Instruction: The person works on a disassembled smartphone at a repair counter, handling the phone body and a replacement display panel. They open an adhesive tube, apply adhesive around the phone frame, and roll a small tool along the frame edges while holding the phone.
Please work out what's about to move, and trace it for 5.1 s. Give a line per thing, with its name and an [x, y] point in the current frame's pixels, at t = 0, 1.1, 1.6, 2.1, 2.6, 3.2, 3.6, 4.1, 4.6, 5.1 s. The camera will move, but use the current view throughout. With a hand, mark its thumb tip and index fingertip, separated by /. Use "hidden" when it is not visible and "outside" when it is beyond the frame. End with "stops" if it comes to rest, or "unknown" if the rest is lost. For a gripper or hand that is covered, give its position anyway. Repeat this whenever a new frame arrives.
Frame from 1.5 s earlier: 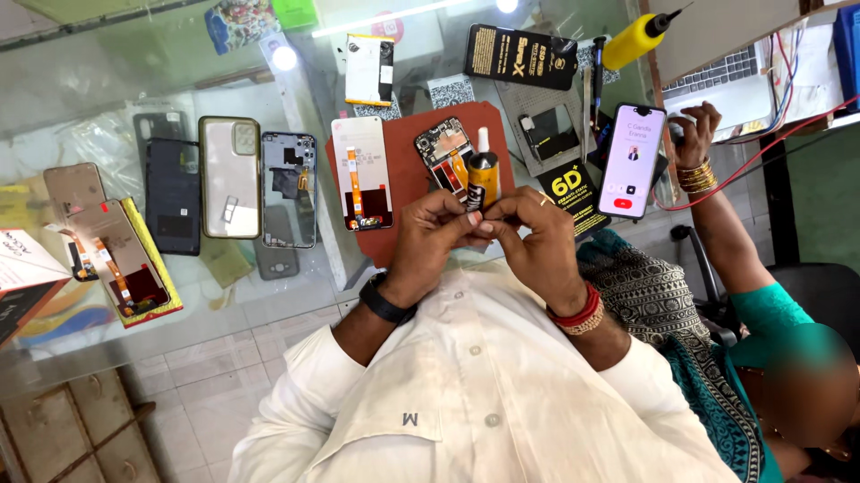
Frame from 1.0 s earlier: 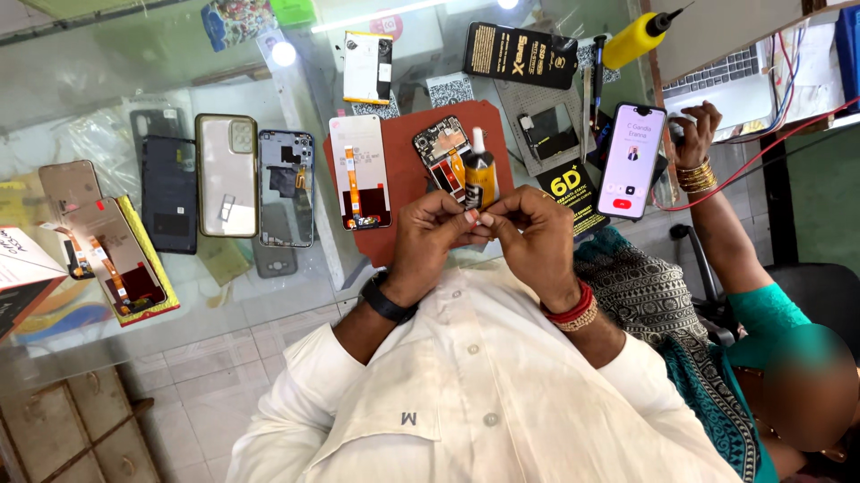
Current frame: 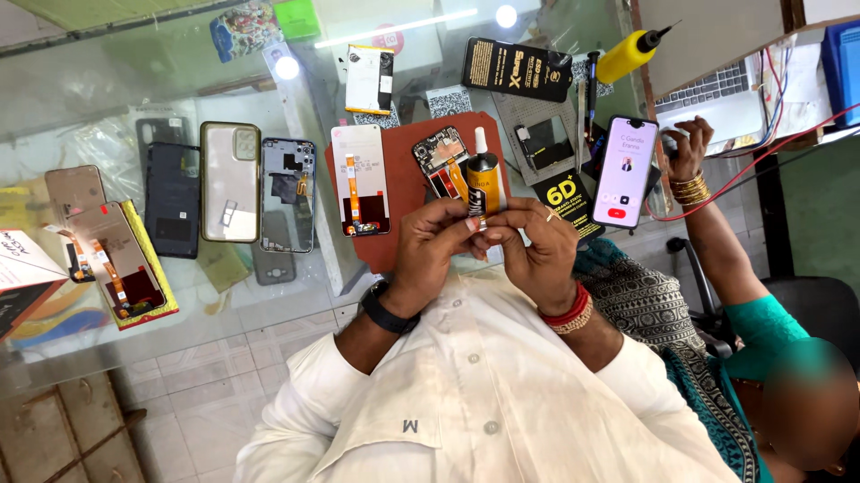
yellow and black adhesive tube: [482, 186] [498, 247] [525, 237] [549, 226] [574, 217] [645, 221] [616, 225] [549, 198] [572, 192] [584, 162]
small white tube cap: [481, 140] [458, 236] [483, 225] [502, 212] [516, 205] [557, 156] [545, 142] stops
disassembled smartphone frame: [447, 169] [447, 169] [447, 169] [447, 169] [447, 169] [447, 169] [465, 192] [466, 182] [459, 190] [480, 220]
left hand: [472, 220]/[480, 218] [476, 247]/[484, 230] [501, 234]/[506, 218] [538, 195]/[511, 208] [558, 198]/[559, 185] [579, 150]/[581, 148] [512, 140]/[513, 123] [469, 143]/[458, 122] [484, 145]/[483, 124] [515, 166]/[498, 147]
right hand: [491, 221]/[497, 222] [508, 251]/[492, 239] [532, 244]/[516, 232] [557, 238]/[546, 222] [576, 229]/[569, 215] [658, 231]/[652, 214] [629, 236]/[613, 222] [564, 205]/[547, 200] [585, 199]/[570, 190] [594, 176]/[578, 164]

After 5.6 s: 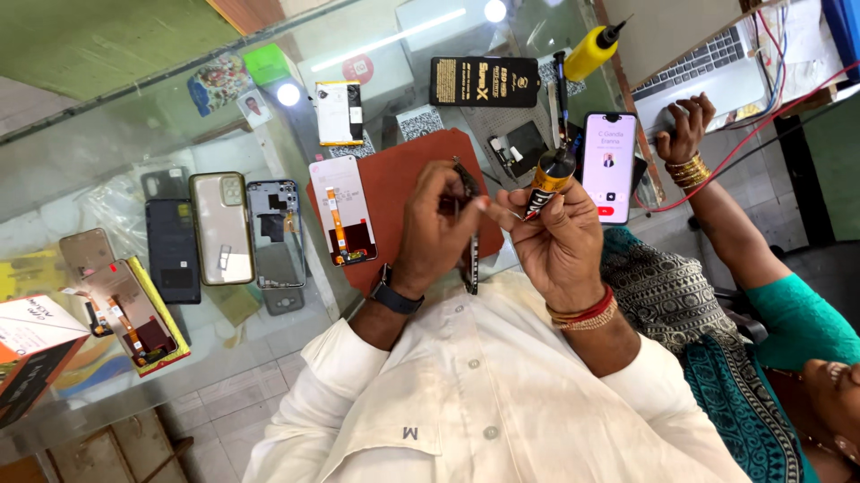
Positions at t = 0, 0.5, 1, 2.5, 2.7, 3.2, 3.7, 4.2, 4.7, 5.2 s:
yellow and black adhesive tube: [548, 182] [503, 191] [498, 189] [477, 184] [473, 192] [458, 231] [460, 219] [423, 203] [410, 195] [408, 194]
disassembled smartphone frame: [470, 225] [447, 226] [444, 232] [426, 245] [425, 246] [423, 229] [429, 212] [441, 227] stops
left hand: [482, 196]/[463, 184] [391, 182]/[452, 171] [380, 183]/[447, 177] [359, 202]/[423, 193] [360, 208]/[418, 197] [352, 198]/[412, 190] [357, 182]/[413, 169] [373, 190]/[432, 176] [373, 187]/[406, 182] [373, 184]/[407, 178]
right hand: [560, 200]/[545, 183] [518, 207]/[522, 195] [513, 203]/[516, 191] [493, 190]/[497, 179] [487, 198]/[497, 190] [475, 238]/[487, 225] [473, 230]/[480, 212] [446, 211]/[440, 200] [432, 202]/[427, 195] [428, 201]/[425, 194]

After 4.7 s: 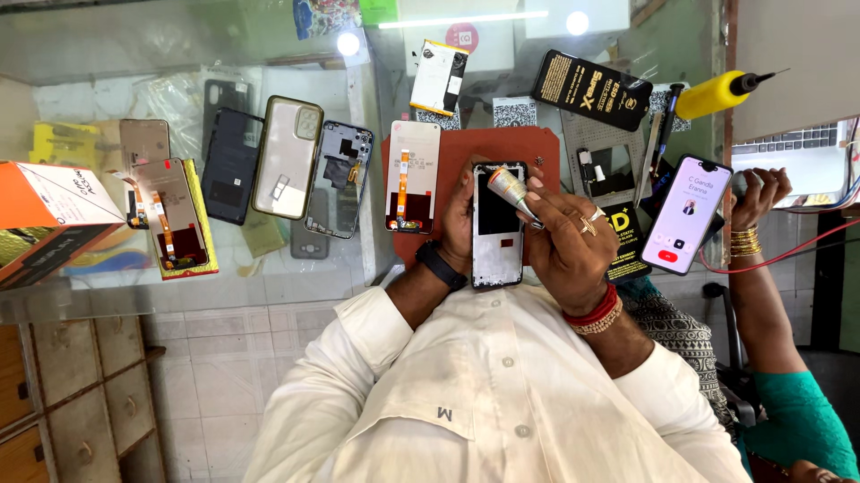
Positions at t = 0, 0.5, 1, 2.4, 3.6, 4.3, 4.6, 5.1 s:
right hand: [530, 206]/[533, 198] [526, 203]/[531, 196] [531, 204]/[532, 195] [546, 217]/[538, 198] [556, 220]/[546, 203] [546, 211]/[543, 196] stops

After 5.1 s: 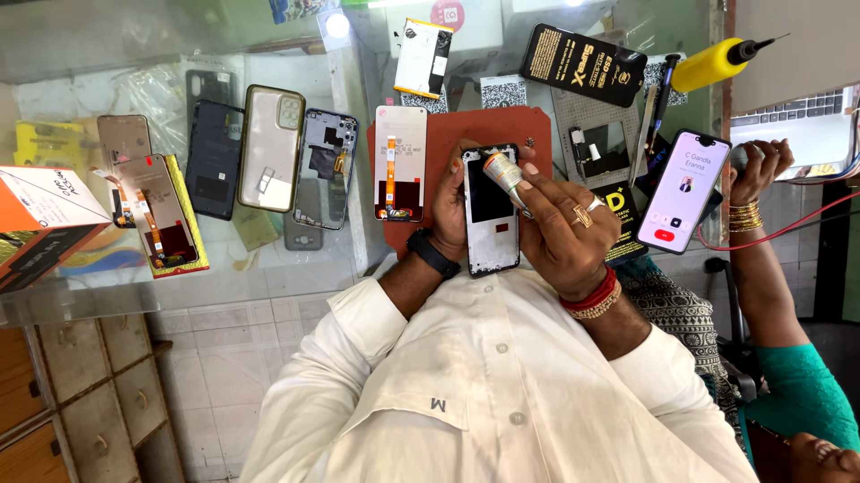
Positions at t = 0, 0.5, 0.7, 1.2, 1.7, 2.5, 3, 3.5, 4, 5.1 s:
yellow and black adhesive tube: [507, 176] [510, 177] [505, 182] [494, 184] [502, 182] [491, 185] [489, 185] [488, 187] [480, 182] [477, 190]
left hand: [456, 156]/[488, 161] [453, 159]/[488, 161] [453, 164]/[485, 166] [454, 165]/[485, 169] [452, 163]/[487, 167] [452, 161]/[485, 162] [449, 158]/[485, 166] [448, 152]/[502, 152] [449, 140]/[521, 137] [444, 135]/[527, 137]
right hand: [532, 196]/[526, 181] [537, 199]/[529, 183] [533, 203]/[523, 187] [531, 204]/[514, 188] [529, 203]/[520, 187] [526, 205]/[510, 187] [523, 204]/[508, 189] [520, 212]/[504, 193] [512, 211]/[495, 188] [509, 213]/[492, 196]

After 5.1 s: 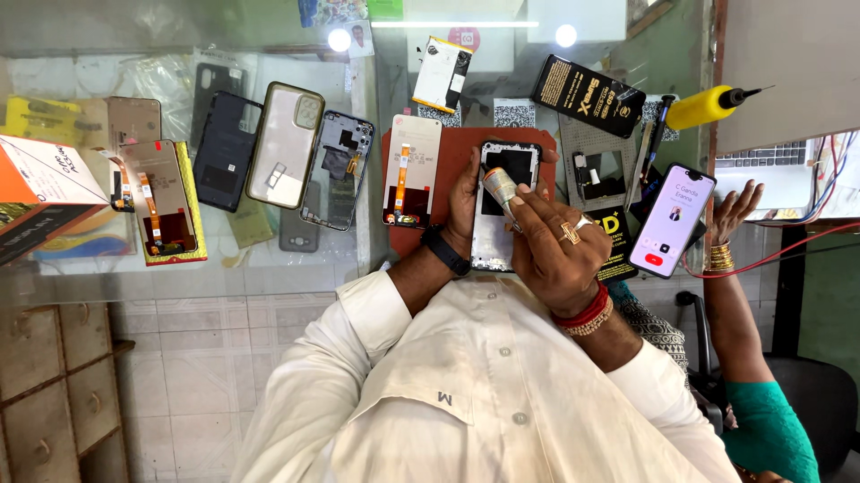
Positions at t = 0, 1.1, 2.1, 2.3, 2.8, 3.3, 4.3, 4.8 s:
yellow and black adhesive tube: [503, 190] [496, 205] [492, 216] [492, 218] [491, 226] [487, 232] [483, 258] [485, 266]
disassembled smartphone frame: [505, 205] [503, 202] [500, 196] stops
left hand: [468, 140]/[546, 149] [466, 139]/[543, 152] [460, 137]/[534, 143] [460, 134]/[538, 142] [461, 131]/[538, 141] [460, 130]/[530, 131] [458, 128]/[528, 128] [462, 130]/[535, 135]
right hand: [530, 215]/[518, 196] [519, 227]/[509, 212] [514, 235]/[507, 222] [518, 240]/[506, 226] [518, 246]/[504, 233] [515, 253]/[500, 241] [507, 275]/[496, 268] [509, 281]/[500, 276]

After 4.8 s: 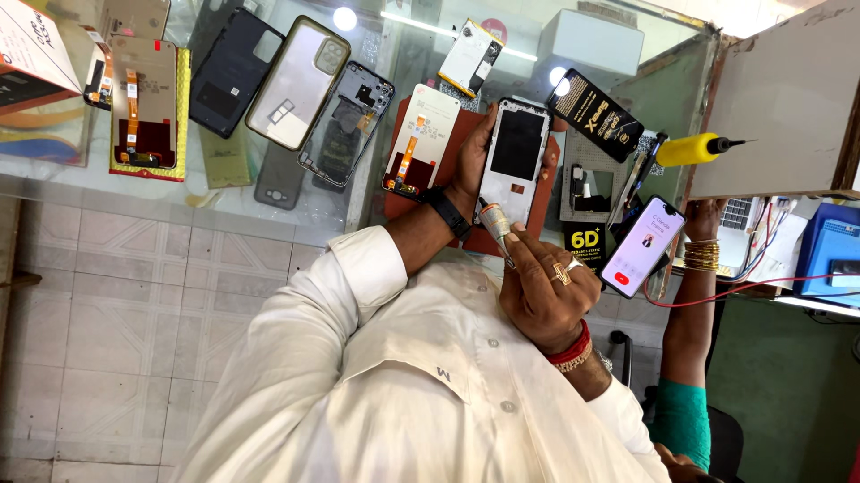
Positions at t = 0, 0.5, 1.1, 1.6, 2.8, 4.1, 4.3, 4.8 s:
yellow and black adhesive tube: [497, 225] [502, 226] [501, 227] [501, 235] [493, 237] [507, 247] [509, 250] [525, 248]
disassembled smartphone frame: [512, 164] [516, 159] [520, 156] [525, 160] [531, 187] [539, 181] [539, 178] [540, 168]
left hand: [494, 97]/[560, 118] [497, 85]/[566, 102] [506, 79]/[572, 100] [523, 78]/[587, 101] [573, 123]/[596, 182] [583, 116]/[613, 162] [581, 114]/[613, 156] [573, 100]/[608, 143]
right hand: [515, 245]/[512, 235] [521, 247]/[517, 235] [521, 248]/[516, 235] [521, 253]/[516, 241] [523, 256]/[510, 243] [525, 258]/[526, 256] [526, 259]/[526, 258] [536, 257]/[548, 251]

